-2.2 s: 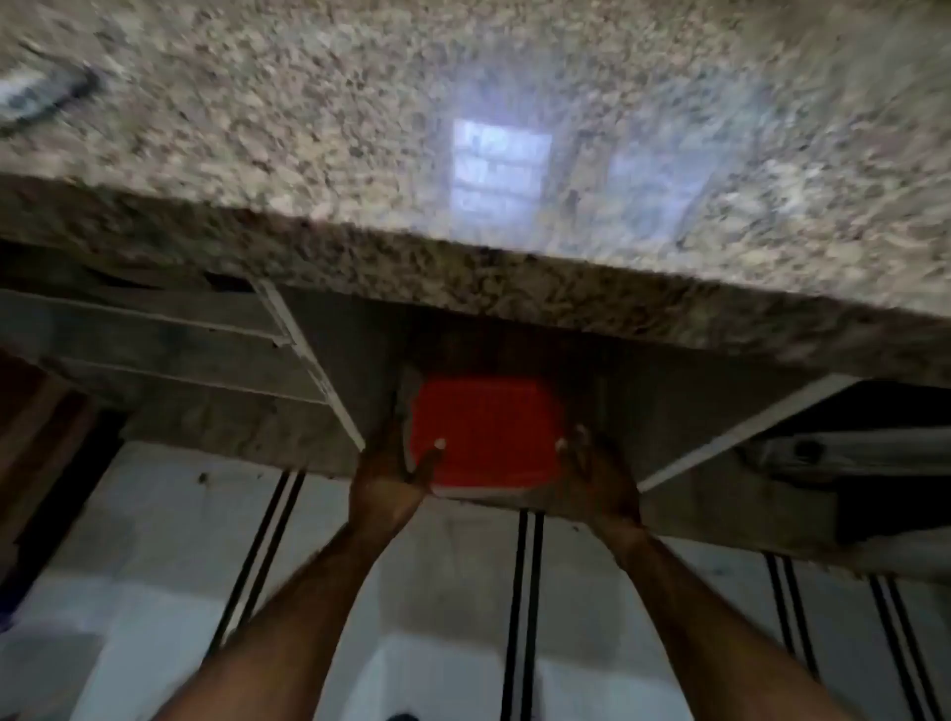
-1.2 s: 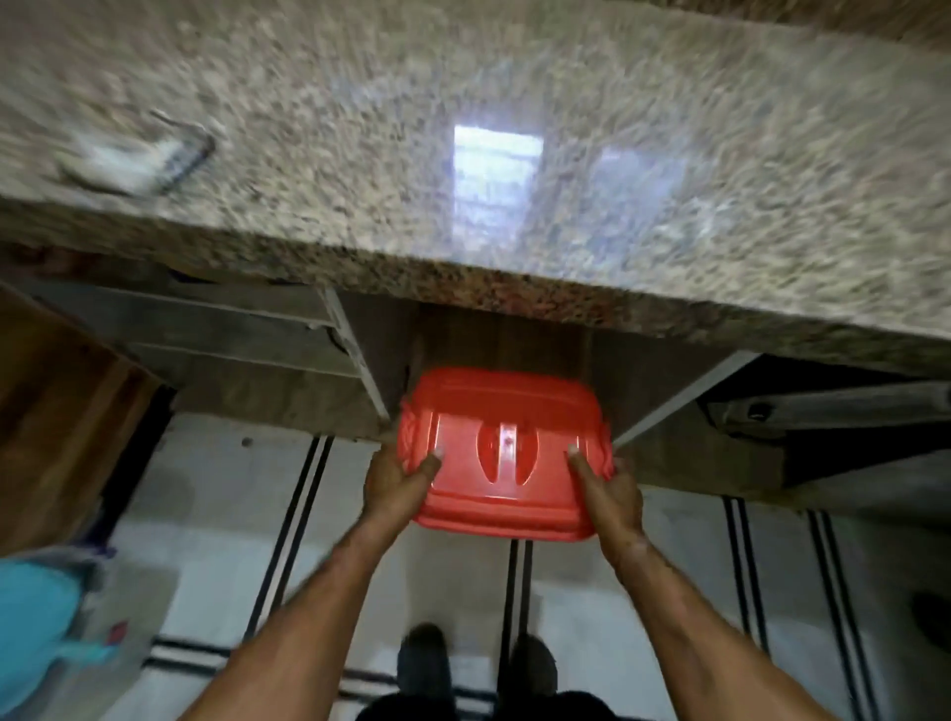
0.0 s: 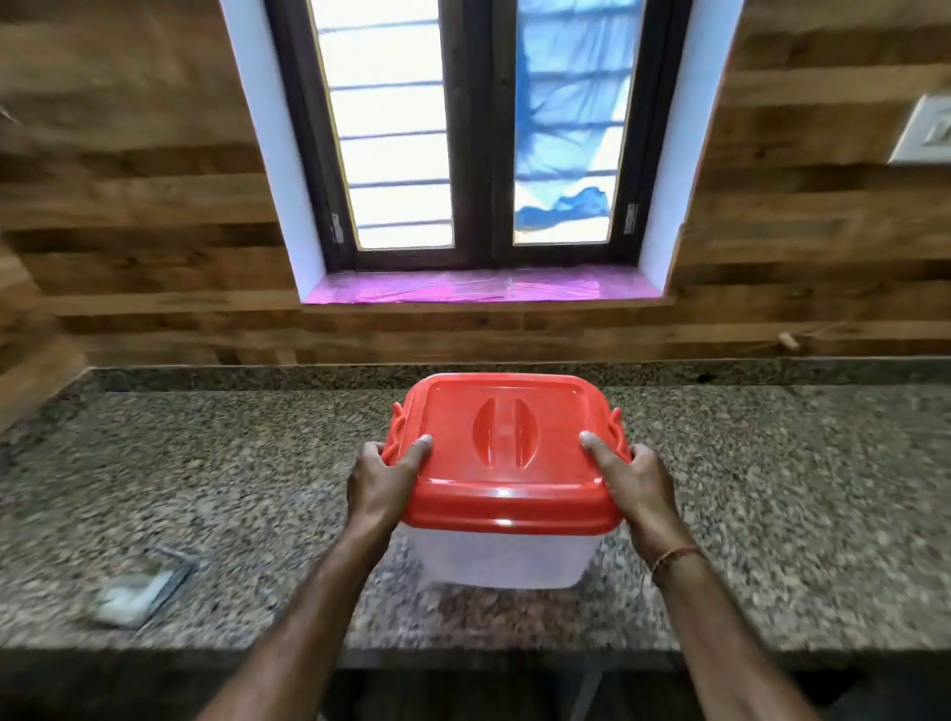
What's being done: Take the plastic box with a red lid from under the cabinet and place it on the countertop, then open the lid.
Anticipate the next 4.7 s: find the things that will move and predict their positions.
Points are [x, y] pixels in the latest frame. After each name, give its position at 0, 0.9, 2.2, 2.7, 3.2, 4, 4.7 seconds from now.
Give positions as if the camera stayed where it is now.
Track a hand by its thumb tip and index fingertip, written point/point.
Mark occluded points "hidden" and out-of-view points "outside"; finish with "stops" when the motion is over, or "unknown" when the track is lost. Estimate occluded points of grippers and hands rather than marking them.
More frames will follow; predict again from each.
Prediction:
clear plastic box: [505, 532] [512, 474] [512, 474] [512, 474] [504, 431] [508, 433] [525, 433]
red plastic lid: [505, 446] [517, 416] [512, 405] [525, 373] [722, 394] [678, 505] [676, 484]
left hand: [428, 433]/[402, 448] [413, 392]/[431, 418] [458, 387]/[439, 388] [468, 349]/[443, 349] [624, 393]/[570, 379] [618, 400]/[586, 399] [559, 376]/[517, 359]
right hand: [583, 429]/[601, 452] [573, 373]/[595, 401] [574, 368]/[585, 391] [586, 356]/[618, 356] [792, 396]/[799, 394] [740, 499]/[754, 497] [648, 368]/[657, 356]

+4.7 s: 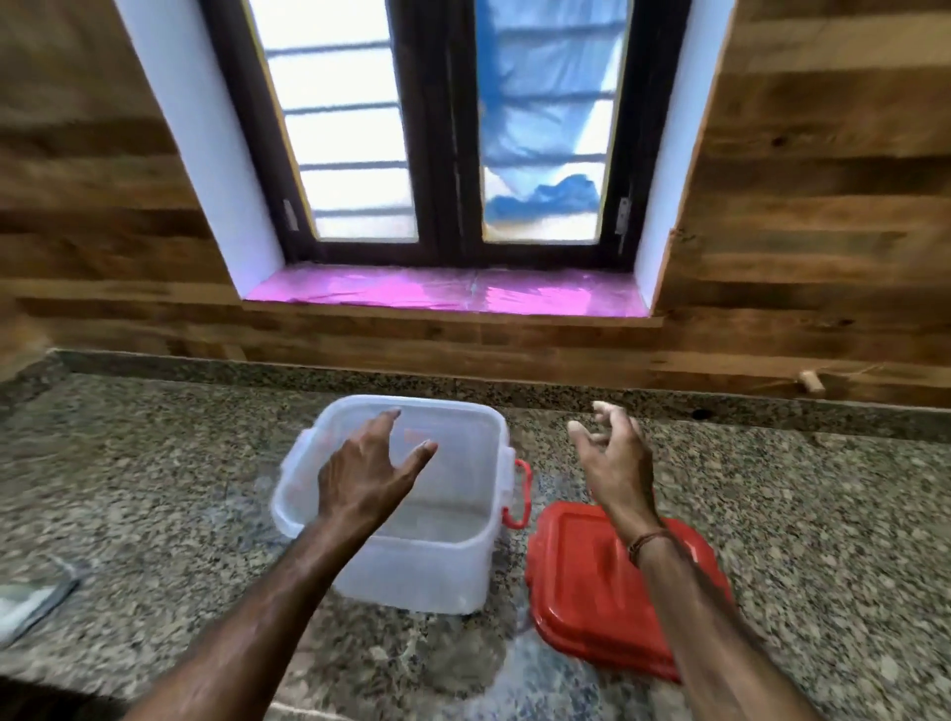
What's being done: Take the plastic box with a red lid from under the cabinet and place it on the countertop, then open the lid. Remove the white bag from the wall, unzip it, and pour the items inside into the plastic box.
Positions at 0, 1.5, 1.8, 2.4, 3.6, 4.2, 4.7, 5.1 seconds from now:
white zippered bag: hidden outside outside outside [138, 507] [119, 549] [107, 537] [109, 542]
left hand: [434, 438]/[396, 405] outside outside outside [23, 482]/outside outside outside outside
right hand: [572, 427]/[592, 409] outside outside outside [188, 424]/[195, 421] [90, 509]/[96, 500] outside outside

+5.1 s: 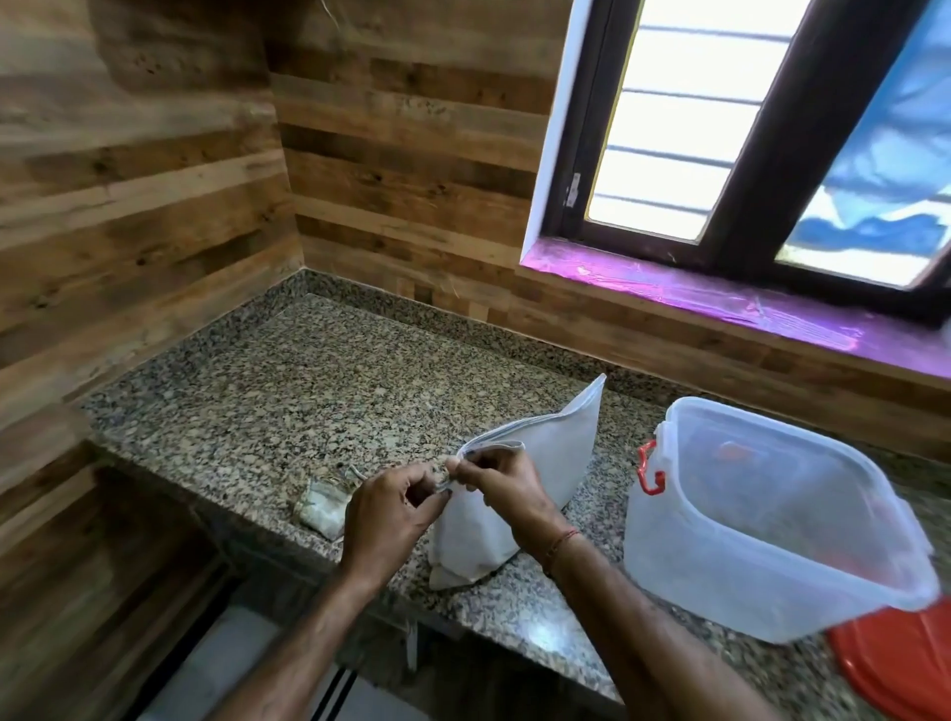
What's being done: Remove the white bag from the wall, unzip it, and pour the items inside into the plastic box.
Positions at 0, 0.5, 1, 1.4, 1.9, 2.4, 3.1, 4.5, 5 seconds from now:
white zippered bag: [517, 488] [512, 498] [518, 493] [518, 490] [514, 485] [507, 482] [478, 491] hidden [502, 414]
left hand: [450, 491]/[429, 505] [450, 513]/[433, 516] [447, 513]/[425, 523] [455, 493]/[421, 515] [449, 514]/[419, 503] [472, 534]/[462, 525] [390, 502]/[394, 504] unknown
right hand: [450, 460]/[457, 481] [581, 403]/[584, 416] [617, 379]/[620, 390] [617, 372]/[619, 371] [599, 374]/[597, 391] [568, 428]/[570, 422] [587, 438]/[576, 446] unknown

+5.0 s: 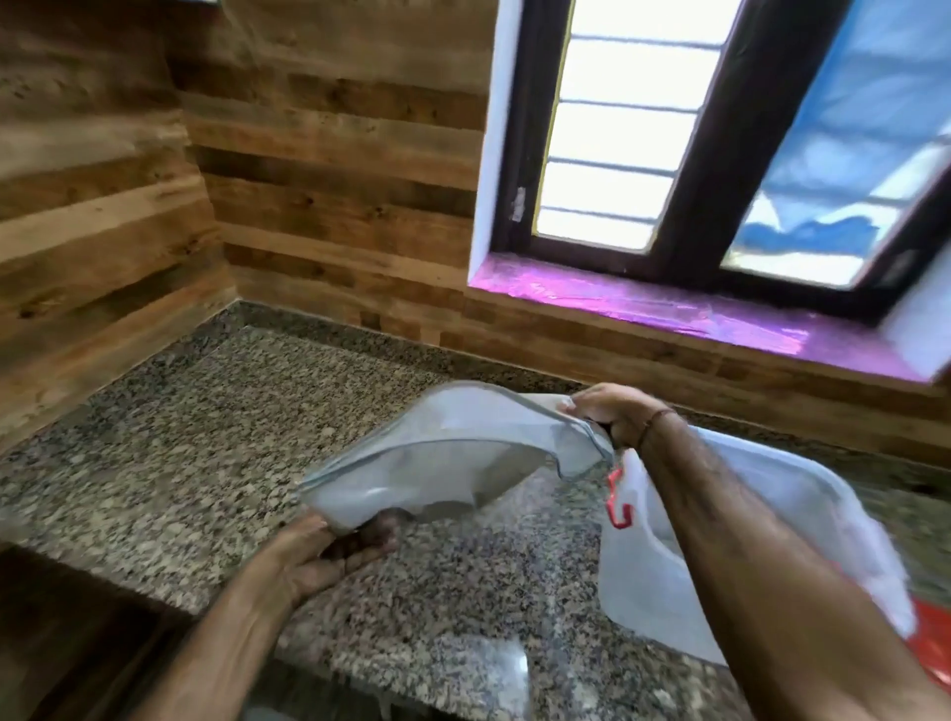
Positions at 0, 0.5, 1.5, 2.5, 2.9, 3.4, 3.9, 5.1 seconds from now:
white zippered bag: [453, 458] [662, 418] [752, 451] [776, 465] [773, 470] [765, 477] [769, 500] [773, 501]
left hand: [358, 519]/[370, 502] [553, 393]/[542, 406] [663, 439]/[663, 427] [673, 441]/[680, 433] [687, 451]/[698, 448] [717, 456]/[687, 457] [708, 473]/[687, 458] [685, 478]/[693, 431]
right hand: [558, 414]/[562, 425] [773, 396]/[757, 395] [849, 434]/[850, 438] [914, 464]/[859, 447] [904, 414]/[830, 427] [845, 440]/[841, 436] [871, 466]/[826, 431] [887, 454]/[879, 423]

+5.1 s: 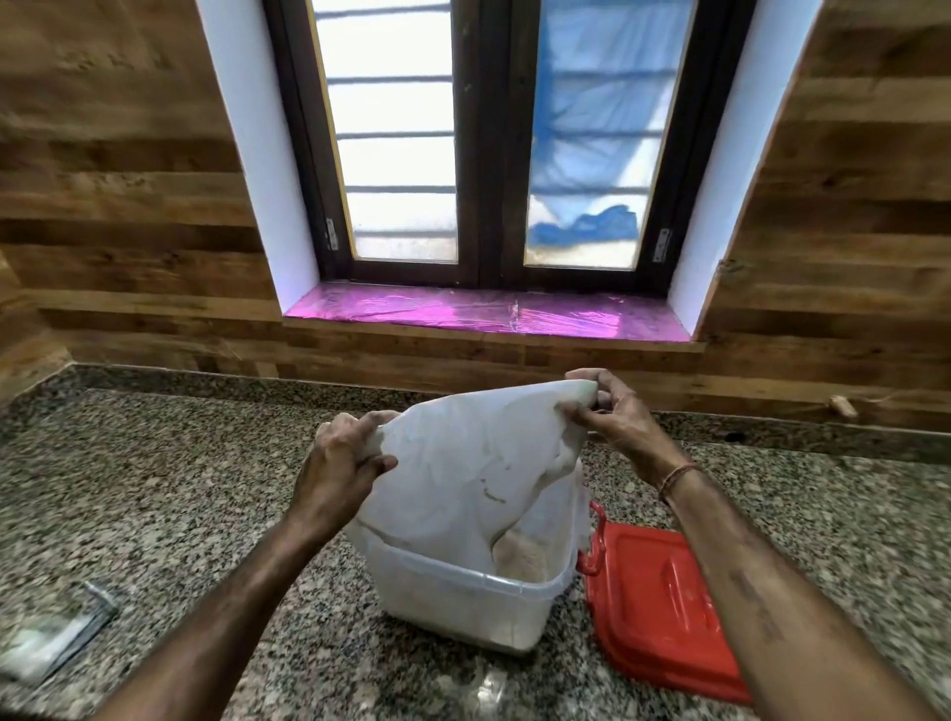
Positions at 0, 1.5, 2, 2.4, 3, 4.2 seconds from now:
left hand: [392, 462]/[396, 416] [460, 397]/[455, 406] [462, 395]/[455, 407] [488, 405]/[479, 411] [439, 397]/[422, 389] [391, 395]/[394, 410]
right hand: [562, 408]/[567, 382] [568, 392]/[542, 400] [583, 384]/[584, 365] [523, 412]/[531, 368] [502, 387]/[517, 393] [510, 398]/[506, 403]

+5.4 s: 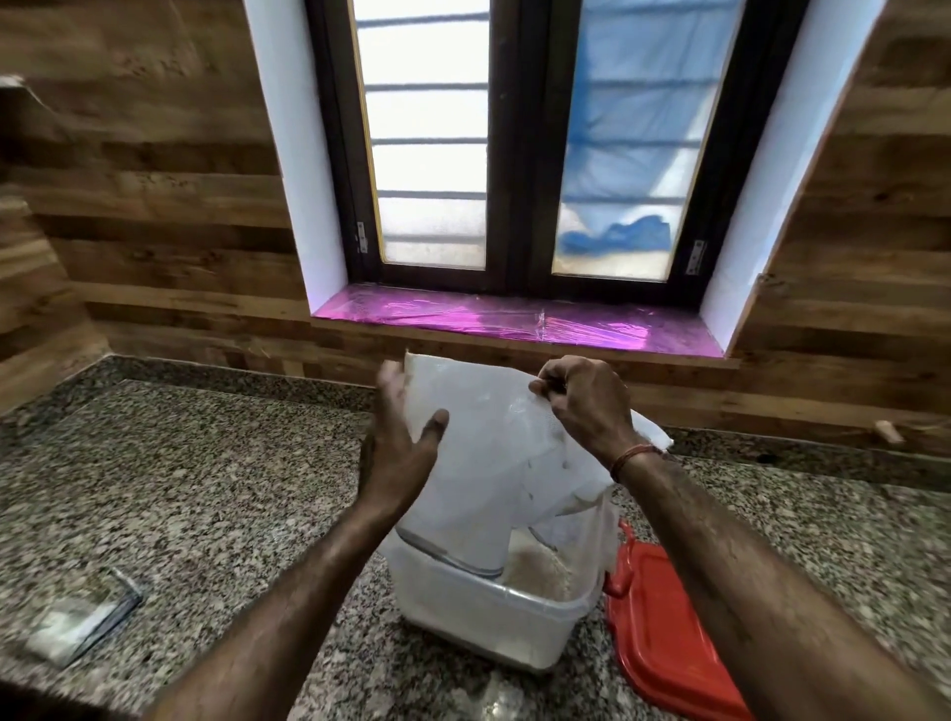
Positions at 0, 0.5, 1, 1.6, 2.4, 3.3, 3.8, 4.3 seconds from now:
white zippered bag: [498, 453] [495, 461] [484, 468] [477, 450] [471, 444] [478, 435] [483, 443] [475, 395]
left hand: [445, 416]/[389, 365] [445, 413]/[396, 362] [422, 395]/[420, 400] [408, 389]/[407, 391] [405, 381]/[400, 385] [390, 381]/[384, 391] [391, 396]/[383, 406] [367, 380]/[365, 387]
right hand: [530, 382]/[541, 392] [516, 387]/[524, 394] [566, 413]/[580, 394] [572, 436]/[584, 442] [574, 441]/[581, 446] [577, 474]/[576, 465] [559, 457]/[565, 449] [585, 444]/[585, 444]

